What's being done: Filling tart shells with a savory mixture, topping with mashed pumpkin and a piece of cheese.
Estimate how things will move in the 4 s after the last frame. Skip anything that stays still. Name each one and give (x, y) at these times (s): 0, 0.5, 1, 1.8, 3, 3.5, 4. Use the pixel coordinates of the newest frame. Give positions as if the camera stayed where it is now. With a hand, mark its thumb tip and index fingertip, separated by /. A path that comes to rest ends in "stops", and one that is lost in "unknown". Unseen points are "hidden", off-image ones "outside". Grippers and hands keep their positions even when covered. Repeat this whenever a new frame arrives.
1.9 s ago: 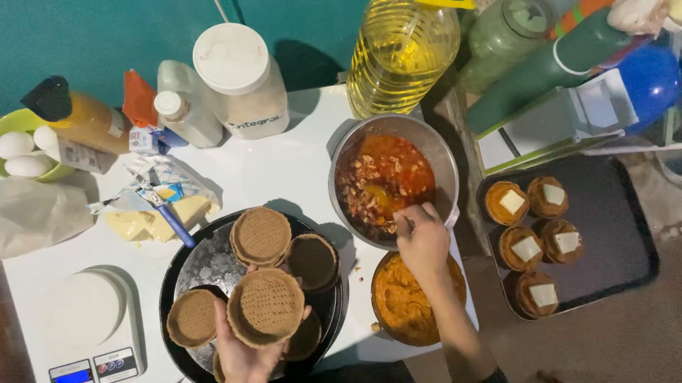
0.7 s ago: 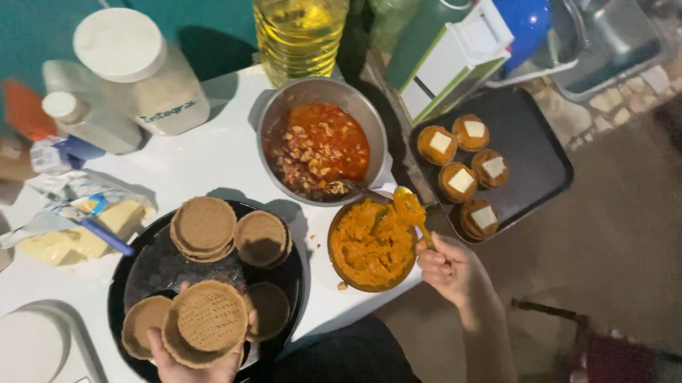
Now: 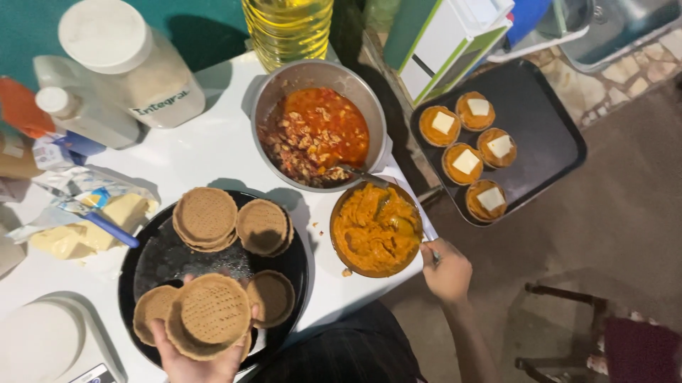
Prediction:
brown tart shell: (209, 315) (217, 313) (225, 291) (232, 280) (266, 195) (251, 205) (252, 205)
metal spoon: (368, 177) (367, 181) (352, 174) (343, 188) (335, 156) (323, 172) (319, 173)
pumpkin-coated spoon: (413, 234) hidden hidden (432, 255) stops
left hand: (147, 318)/(189, 276) (161, 318)/(199, 277) (169, 291)/(208, 258) (170, 279)/(212, 247) (210, 196)/(253, 170) (200, 207)/(241, 182) (199, 206)/(241, 181)
right hand: (422, 245)/(427, 247) (385, 186)/(394, 189) (374, 178)/(360, 167) (362, 178)/(354, 175) (360, 169)/(358, 154) (331, 172)/(328, 162) (327, 172)/(323, 165)

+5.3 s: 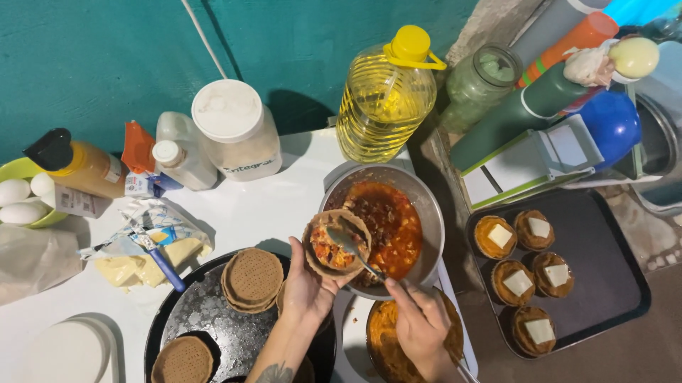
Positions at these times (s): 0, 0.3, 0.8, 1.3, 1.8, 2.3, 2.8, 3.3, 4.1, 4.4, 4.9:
brown tart shell: (337, 244) (331, 242) (329, 248) (283, 261) (292, 257) (303, 279) (189, 353) outside (76, 342) (67, 338) (64, 334)
metal spoon: (360, 256) (352, 273) (366, 262) (361, 239) (369, 240) (335, 289) (231, 365) outside (89, 350) (109, 328) (125, 319)
left hand: (290, 240)/(330, 228) (285, 238)/(323, 225) (281, 244)/(318, 233) (235, 263)/(276, 248) (246, 258)/(280, 244) (261, 273)/(302, 251) (158, 342)/(211, 302) (53, 380)/(109, 347) (78, 312)/(104, 307) (57, 312)/(99, 293) outside
right hand: (396, 293)/(390, 284) (391, 302)/(386, 291) (397, 286)/(394, 272) (374, 246)/(372, 237) (398, 257)/(394, 246) (374, 327)/(364, 314) outside/(265, 377) outside (121, 374)/(108, 356) (135, 354)/(136, 338) (154, 351)/(154, 339)

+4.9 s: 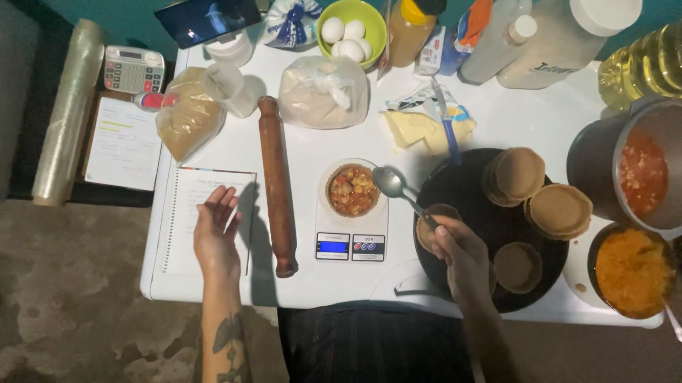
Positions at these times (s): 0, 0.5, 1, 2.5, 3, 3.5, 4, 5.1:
metal spoon: (405, 196) (403, 201) (373, 200) (361, 218) (365, 217) (373, 221) (381, 206) (393, 202)
left hand: (197, 205)/(227, 187) (263, 224)/(254, 204) (359, 227)/(328, 174) (362, 226)/(322, 174) (362, 233)/(321, 179) stops
right hand: (440, 229)/(429, 220) (422, 227)/(419, 215) (387, 226)/(385, 211) (382, 246)/(378, 232) (384, 240)/(379, 225) (394, 247)/(389, 233) (397, 237)/(393, 220) (414, 233)/(415, 211)

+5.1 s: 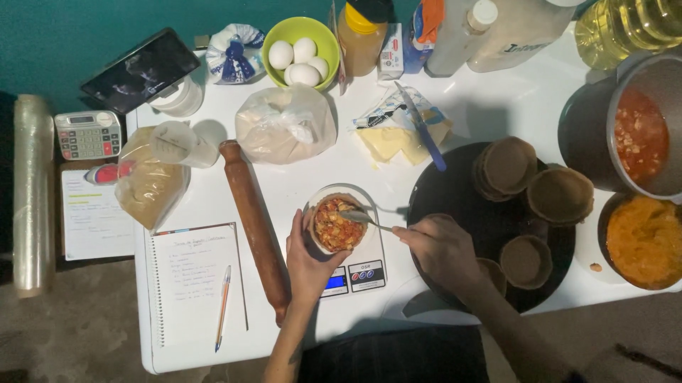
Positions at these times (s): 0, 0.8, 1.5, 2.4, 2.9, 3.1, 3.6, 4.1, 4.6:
metal spoon: (374, 223) (378, 214) (370, 225) (369, 233) (375, 237) (375, 237) (378, 227) (375, 227) (389, 218)
left hand: (349, 254)/(297, 211) (353, 252)/(298, 215) (361, 253)/(307, 218) (364, 253)/(302, 216) (361, 254)/(300, 215) (361, 254)/(301, 216) (355, 256)/(297, 219) (348, 253)/(293, 220) (292, 263)/(247, 245)
right hand: (401, 253)/(398, 229) (400, 236)/(398, 223) (387, 247)/(383, 232) (390, 262)/(391, 246) (397, 250)/(397, 244) (400, 248)/(396, 242) (403, 235)/(397, 230) (398, 237)/(392, 231) (414, 228)/(405, 225)

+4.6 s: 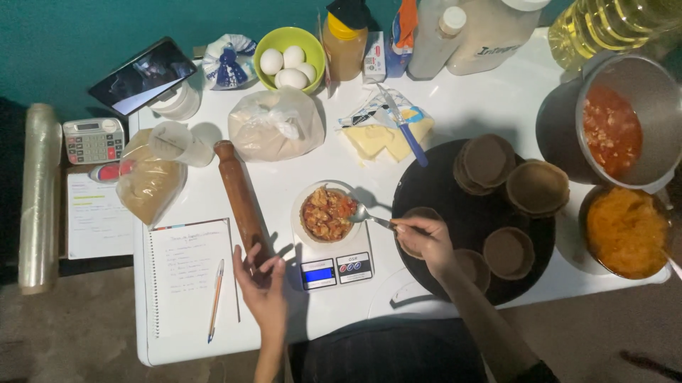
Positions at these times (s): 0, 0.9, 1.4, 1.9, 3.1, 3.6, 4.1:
metal spoon: (376, 219) (655, 176) (614, 170) (574, 168) (357, 233) (361, 218) (353, 231)
left hand: (282, 263)/(240, 246) (264, 300)/(238, 296) (285, 332)/(258, 327) (252, 324)/(222, 319) (350, 245)/(297, 200) stops
right hand: (400, 228)/(392, 225) (650, 197)/(648, 191) (621, 195)/(621, 193) (592, 205)/(580, 195) (392, 249)/(386, 237) (386, 237)/(382, 230) (379, 250)/(375, 240)

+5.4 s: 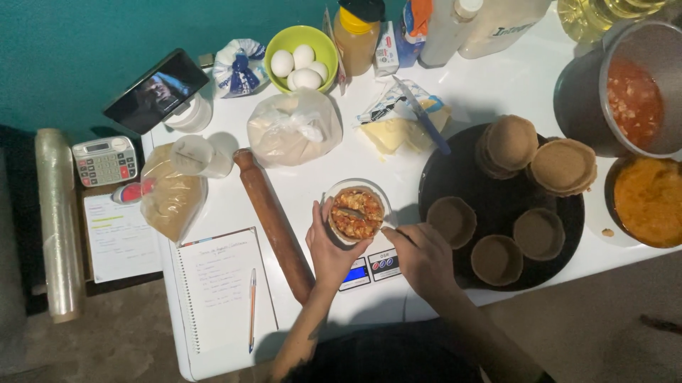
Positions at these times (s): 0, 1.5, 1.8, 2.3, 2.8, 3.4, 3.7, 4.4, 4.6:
metal spoon: (371, 221) (386, 217) (389, 212) (398, 203) (650, 150) (633, 146) (643, 152) stops
left hand: (373, 241)/(316, 201) (372, 241)/(315, 202) (370, 251)/(305, 207) (343, 285)/(305, 261) (455, 282)/(417, 258) (496, 286)/(463, 263) (514, 280)/(481, 255) (534, 272)/(519, 251) (546, 273)/(533, 253)
right hand: (393, 248)/(391, 231) (414, 241)/(411, 235) (413, 236)/(412, 226) (443, 224)/(428, 221) outside (657, 151)/(666, 142) outside outside outside

